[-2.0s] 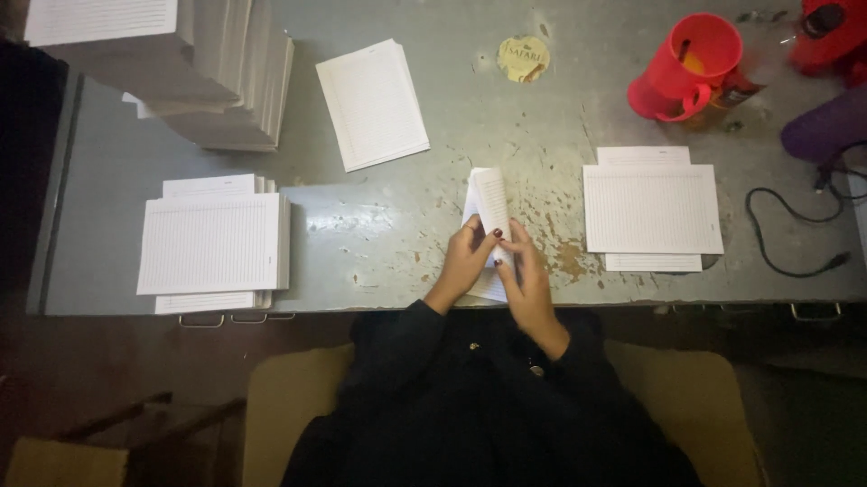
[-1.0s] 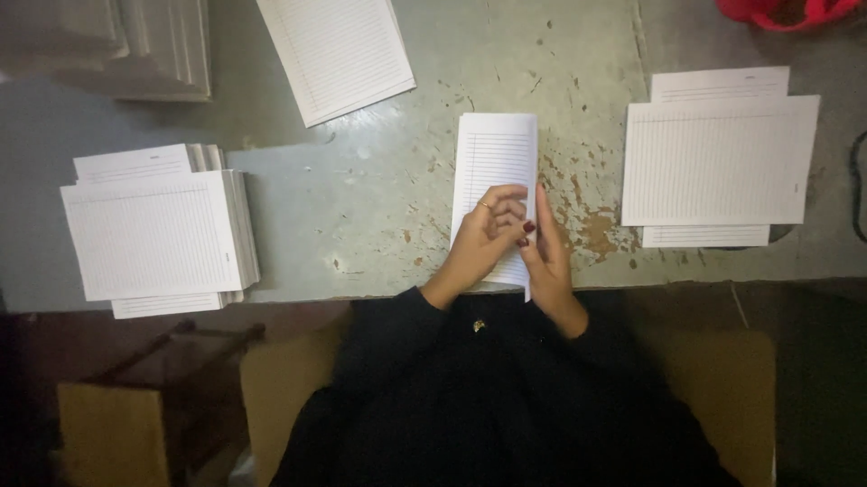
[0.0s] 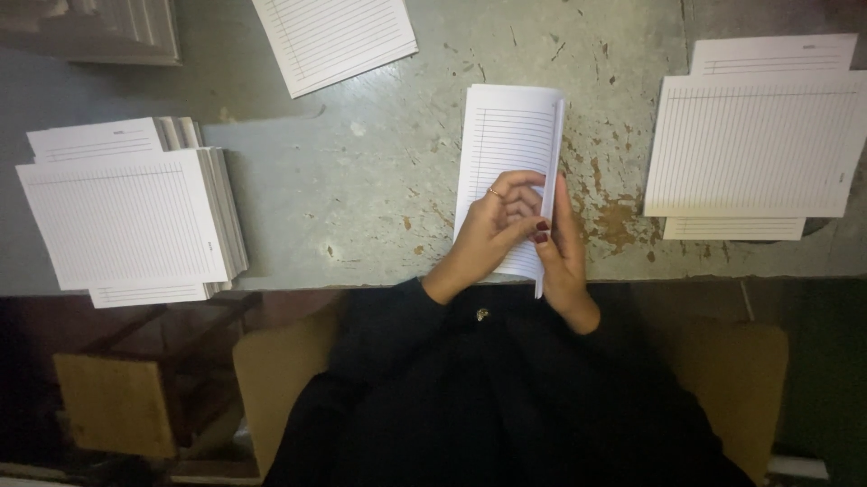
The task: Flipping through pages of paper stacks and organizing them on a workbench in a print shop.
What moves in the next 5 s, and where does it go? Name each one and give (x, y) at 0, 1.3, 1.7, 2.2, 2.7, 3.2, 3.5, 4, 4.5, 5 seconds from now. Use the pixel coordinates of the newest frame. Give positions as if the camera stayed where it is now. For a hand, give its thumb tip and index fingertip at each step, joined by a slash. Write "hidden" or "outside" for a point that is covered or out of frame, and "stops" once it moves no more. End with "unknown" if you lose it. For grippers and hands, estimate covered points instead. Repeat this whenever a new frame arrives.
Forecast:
left hand: (544, 217)/(542, 177) (544, 215)/(547, 189) (545, 216)/(548, 190) (542, 217)/(546, 189) (540, 216)/(550, 208) (544, 216)/(549, 203) (546, 217)/(551, 204) (539, 213)/(539, 173) (550, 219)/(552, 202) (545, 215)/(551, 204)

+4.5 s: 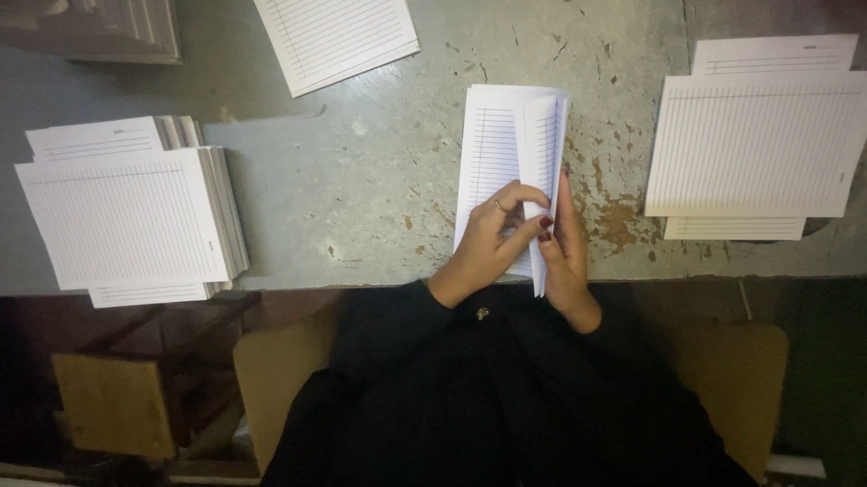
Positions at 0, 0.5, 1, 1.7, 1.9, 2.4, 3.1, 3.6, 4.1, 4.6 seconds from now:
left hand: (552, 218)/(554, 202) (547, 214)/(553, 203) (526, 213)/(546, 201) (547, 217)/(550, 202) (546, 215)/(552, 201) (544, 218)/(548, 212) (545, 218)/(547, 213) (542, 214)/(535, 170) (545, 219)/(548, 214) (546, 218)/(548, 213)

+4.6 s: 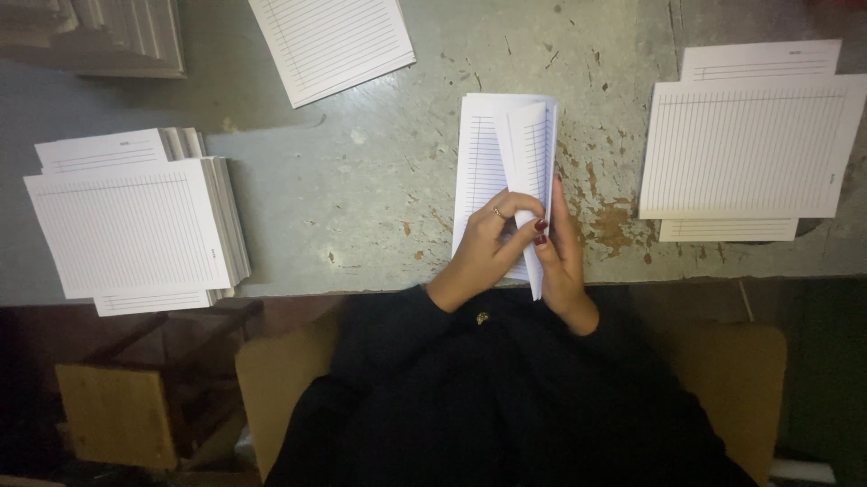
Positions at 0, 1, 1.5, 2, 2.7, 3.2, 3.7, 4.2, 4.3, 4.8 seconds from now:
left hand: (541, 222)/(543, 216) (528, 218)/(536, 193) (541, 225)/(543, 217) (544, 223)/(545, 216) (542, 223)/(546, 214) (535, 222)/(541, 220) (542, 223)/(542, 217) (540, 222)/(542, 217) (540, 221)/(542, 216) (526, 217)/(538, 187)

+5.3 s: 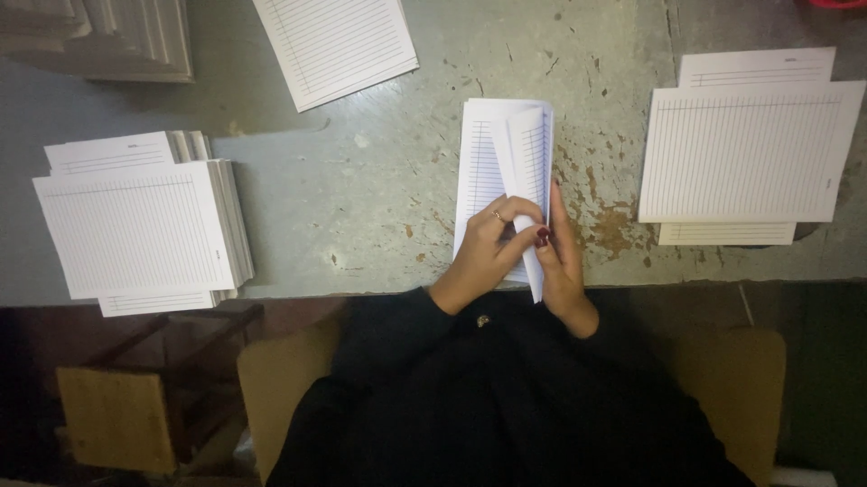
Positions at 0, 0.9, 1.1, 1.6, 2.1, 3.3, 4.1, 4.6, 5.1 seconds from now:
stack of lined paper: (509, 191) (511, 191) (511, 190) (548, 207) hidden (525, 319) (525, 319) (523, 341) (501, 360)
batch of lined paper sheets: hidden hidden hidden (502, 187) (514, 203) (603, 201) (738, 171) (745, 177) (745, 177)
left hand: (541, 225)/(540, 224) (540, 225)/(542, 221) (539, 224)/(543, 219) (509, 219)/(509, 216) (467, 230)/(398, 191) (579, 277)/(562, 246) (692, 223)/(682, 156) (514, 266)/(501, 218) (479, 251)/(466, 206)
right hand: (539, 240)/(556, 183) (539, 241)/(558, 185) (539, 239)/(559, 182) (573, 236)/(572, 206) (560, 239)/(573, 198) (666, 244)/(697, 213) (778, 223)/outside (572, 300)/(562, 315) (567, 295)/(573, 268)

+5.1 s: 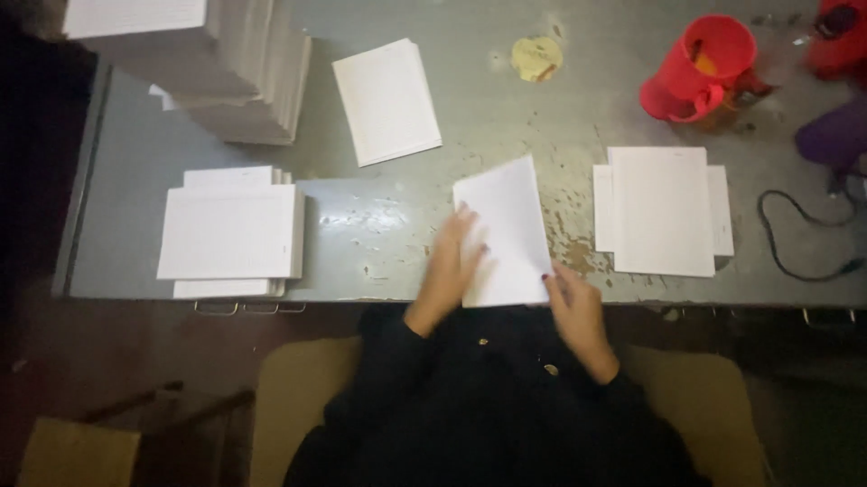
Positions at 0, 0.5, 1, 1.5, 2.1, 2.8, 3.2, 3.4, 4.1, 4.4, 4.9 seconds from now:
stack of lined paper: (503, 235) (383, 112) (399, 143) (460, 276) (480, 299) (505, 314) (509, 287) (535, 259) (532, 256) (527, 260) (522, 245)
thin pile of lined paper: (387, 101) (373, 71) (398, 86) (459, 197) (476, 209) (517, 186) (470, 178) hidden hidden hidden hidden
left hand: (484, 245)/(475, 213) (373, 112)/(341, 110) (404, 159)/(362, 132) (440, 259)/(418, 238) (454, 273)/(430, 248) (465, 246)/(445, 235) (451, 240)/(441, 222) (465, 233)/(462, 203) (487, 237)/(477, 207) (469, 238)/(468, 212) (463, 243)/(473, 225)
right hand: (548, 277)/(552, 263) (432, 123)/(435, 108) (435, 179)/(458, 137) (497, 306)/(516, 262) (511, 300)/(513, 292) (520, 294)/(516, 259) (535, 281)/(539, 264) (557, 252)/(556, 242) (541, 238)/(553, 212) (539, 244)/(557, 207) (540, 245)/(542, 222)

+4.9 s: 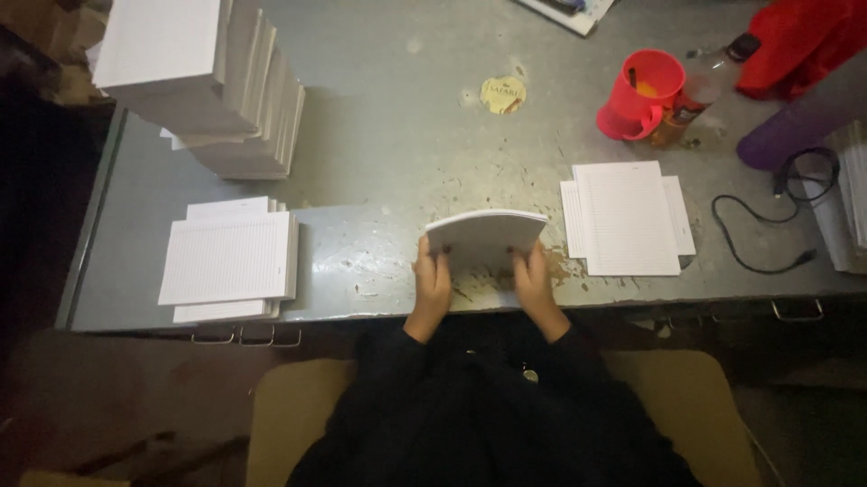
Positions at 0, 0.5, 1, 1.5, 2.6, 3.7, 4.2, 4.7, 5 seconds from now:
stack of lined paper: (485, 237) (481, 238) (484, 231) (484, 226) (476, 242) (478, 258) (474, 258) (479, 254) (475, 242)
left hand: (441, 251)/(449, 234) (438, 257)/(436, 234) (446, 255)/(447, 233) (443, 253)/(448, 240) (452, 242)/(444, 218) (457, 253)/(436, 242) (446, 251)/(435, 239) (469, 246)/(443, 224) (461, 244)/(435, 219)
right hand: (515, 254)/(514, 232) (516, 258)/(516, 238) (510, 263)/(513, 249) (511, 258)/(511, 260) (508, 255)/(516, 223) (509, 265)/(516, 240) (507, 263)/(512, 242) (509, 277)/(517, 239) (506, 277)/(512, 240)

